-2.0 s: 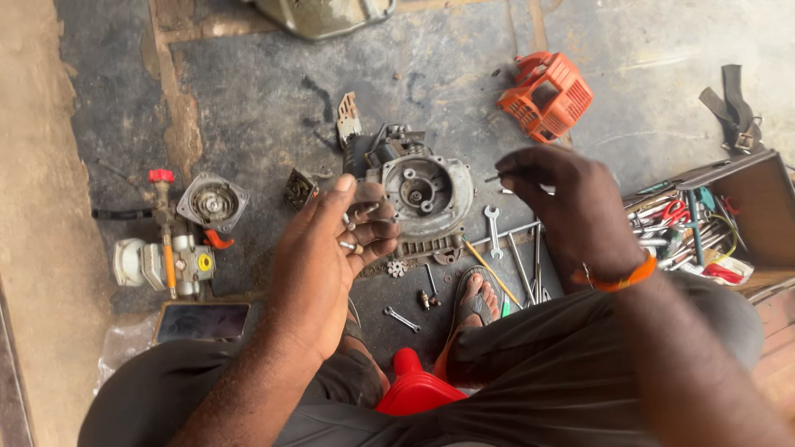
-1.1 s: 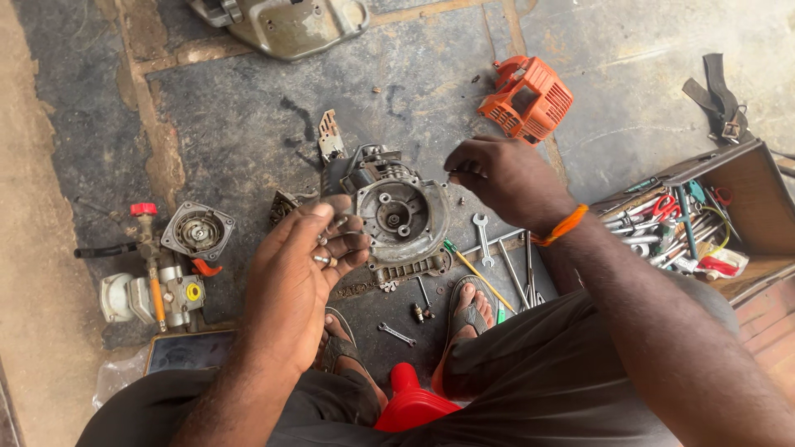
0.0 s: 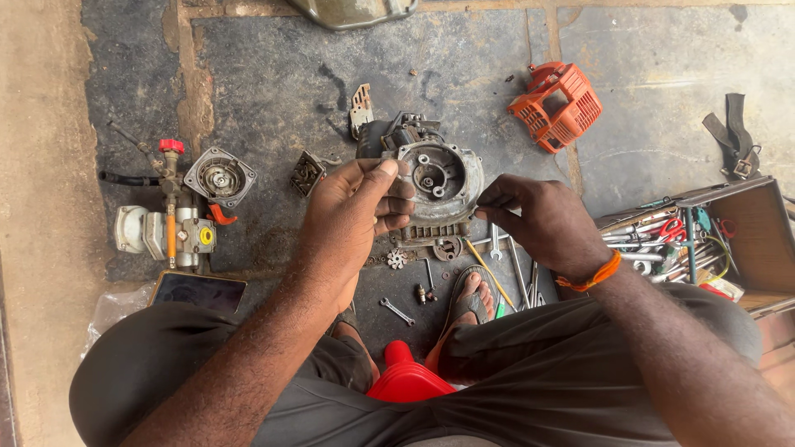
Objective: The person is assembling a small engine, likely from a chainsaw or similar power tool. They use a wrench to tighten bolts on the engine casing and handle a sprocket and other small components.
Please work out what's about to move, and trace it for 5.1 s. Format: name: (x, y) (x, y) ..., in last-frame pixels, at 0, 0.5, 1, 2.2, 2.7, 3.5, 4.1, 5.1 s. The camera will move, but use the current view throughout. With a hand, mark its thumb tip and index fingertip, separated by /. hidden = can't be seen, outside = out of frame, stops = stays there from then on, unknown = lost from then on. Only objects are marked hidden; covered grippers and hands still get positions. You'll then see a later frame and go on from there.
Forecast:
small steel bolt: (475, 215) (469, 201) (467, 201) (465, 197) (466, 199) (462, 200) (472, 200) (463, 204)
left hand: (388, 167)/(405, 177) (384, 153)/(401, 163) (385, 146)/(402, 160) (382, 143)/(400, 156) (382, 151)/(402, 160) (381, 145)/(399, 161) (393, 162)/(413, 182) (417, 173)/(423, 202)
right hand: (481, 215)/(486, 205) (476, 205)/(482, 196) (473, 207)/(480, 199) (473, 202)/(479, 193) (475, 204)/(481, 194) (466, 206)/(476, 198) (480, 203)/(486, 196) (471, 214)/(478, 200)

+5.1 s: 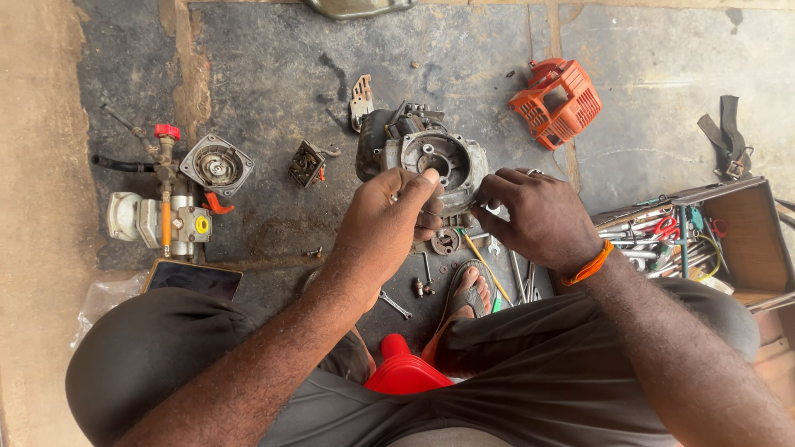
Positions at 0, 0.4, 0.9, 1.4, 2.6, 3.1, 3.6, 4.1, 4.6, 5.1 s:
grey metal engine block: (430, 163) (430, 163) (430, 163) (446, 173) (223, 221) (241, 220) (286, 219) stops
large silver open-end wrench: (493, 241) (493, 241) (493, 241) (493, 241) (493, 241) (493, 241) (493, 241) (493, 241) (493, 241) (488, 219)
handful of small bolts: (395, 196) (403, 204) (380, 177) (373, 171) (140, 85) (205, 90) (336, 151) hidden hidden hidden
small steel bolt: hidden hidden (436, 150) (420, 140) outside (239, 16) (383, 125) (395, 160) (387, 193) (379, 183)
left hand: (430, 176)/(435, 204) (444, 190)/(440, 209) (428, 169)/(424, 172) (417, 150)/(416, 159) (144, 19)/(191, 30) (232, 40)/(262, 59) (373, 136)/(372, 139) (389, 170)/(383, 169) (383, 189)/(378, 189) (380, 172)/(366, 180)
right hand: (480, 215)/(487, 201) (496, 199)/(496, 184) (521, 169)/(528, 143) (469, 169)/(463, 180) (279, 213)/(301, 200) (260, 228)/(281, 208) (459, 231)/(481, 224) (594, 228)/(583, 220) (491, 227)/(510, 230) (472, 232)/(478, 240)

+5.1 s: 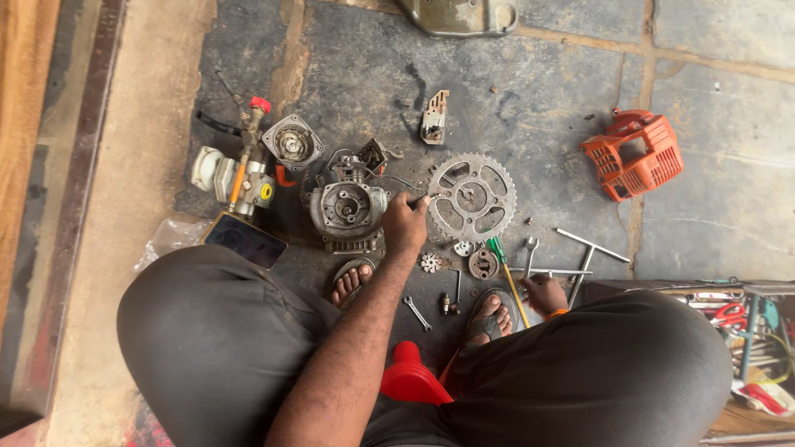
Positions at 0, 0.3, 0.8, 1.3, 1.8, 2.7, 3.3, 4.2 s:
large silver open-end wrench: (529, 260) (513, 250) (483, 232) (449, 211) (461, 200) (444, 190) (434, 177) (454, 195)
right hand: (509, 268)/(513, 278) (633, 247)/(605, 245) (536, 229)/(531, 213) (444, 238)/(458, 238) (456, 227)/(465, 229) (431, 210)/(451, 195) (428, 186)/(437, 174) (453, 223)/(460, 222)

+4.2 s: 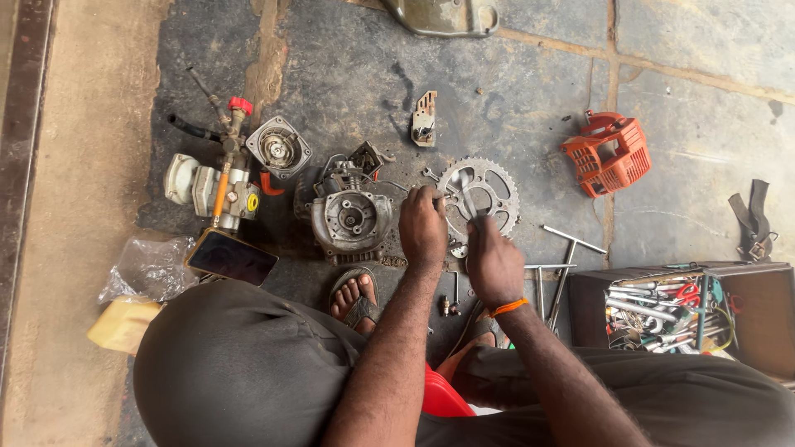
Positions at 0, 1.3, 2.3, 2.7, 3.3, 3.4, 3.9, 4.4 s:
large silver open-end wrench: (467, 199) (473, 195) (474, 195) (472, 195) (496, 190) (498, 192) (473, 207) (494, 196)
right hand: (471, 228)/(477, 226) (470, 230)/(479, 230) (478, 223)/(481, 223) (477, 223)/(483, 222) (494, 216)/(500, 220) (495, 220)/(502, 223) (472, 234)/(481, 237) (490, 224)/(496, 226)

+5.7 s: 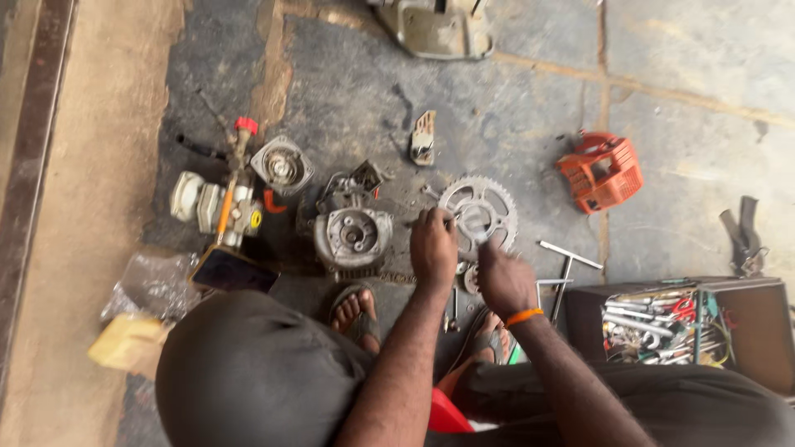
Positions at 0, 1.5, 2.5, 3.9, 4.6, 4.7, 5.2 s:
large silver open-end wrench: (477, 226) (520, 195) (581, 223) (542, 297) (528, 285) (526, 283) (516, 274)
small steel bolt: (456, 216) (457, 217) (558, 232) (465, 223) (494, 222) (468, 232) hidden
left hand: (454, 215)/(447, 211) (458, 213)/(448, 207) (550, 240)/(551, 241) (465, 214)/(468, 226) (493, 225)/(473, 225) (463, 218)/(436, 229) (455, 121)/(415, 140)
right hand: (488, 240)/(486, 240) (513, 224)/(508, 232) (570, 242)/(551, 232) (544, 286)/(544, 297) (504, 235)/(495, 223) (478, 240)/(472, 233) (396, 257)/(400, 250)

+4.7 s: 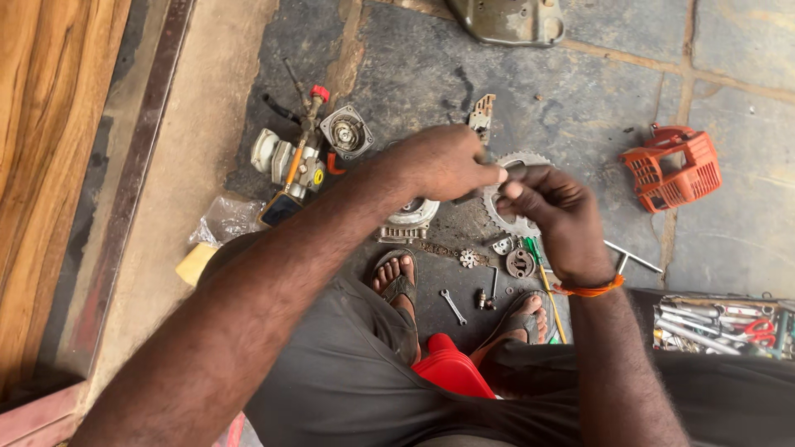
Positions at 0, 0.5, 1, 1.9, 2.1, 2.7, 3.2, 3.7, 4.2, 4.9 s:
small steel bolt: (503, 186) hidden hidden hidden hidden hidden hidden hidden hidden (496, 149)
left hand: (499, 171)/(473, 184) (500, 74)/(461, 93) (506, 75)/(468, 92) (514, 76)/(474, 95) (516, 75)/(478, 94) (519, 77)/(479, 93) (513, 76)/(473, 93) (517, 79)/(477, 94) (496, 100)/(482, 104) (490, 140)/(498, 145)
right hand: (511, 194)/(506, 189) (436, 219)/(440, 214) (430, 220)/(429, 203) (439, 231)/(436, 215) (433, 218)/(439, 210) (434, 231)/(439, 220) (439, 222)/(444, 230) (442, 227)/(449, 231) (461, 206)/(474, 200) (501, 160)/(503, 144)

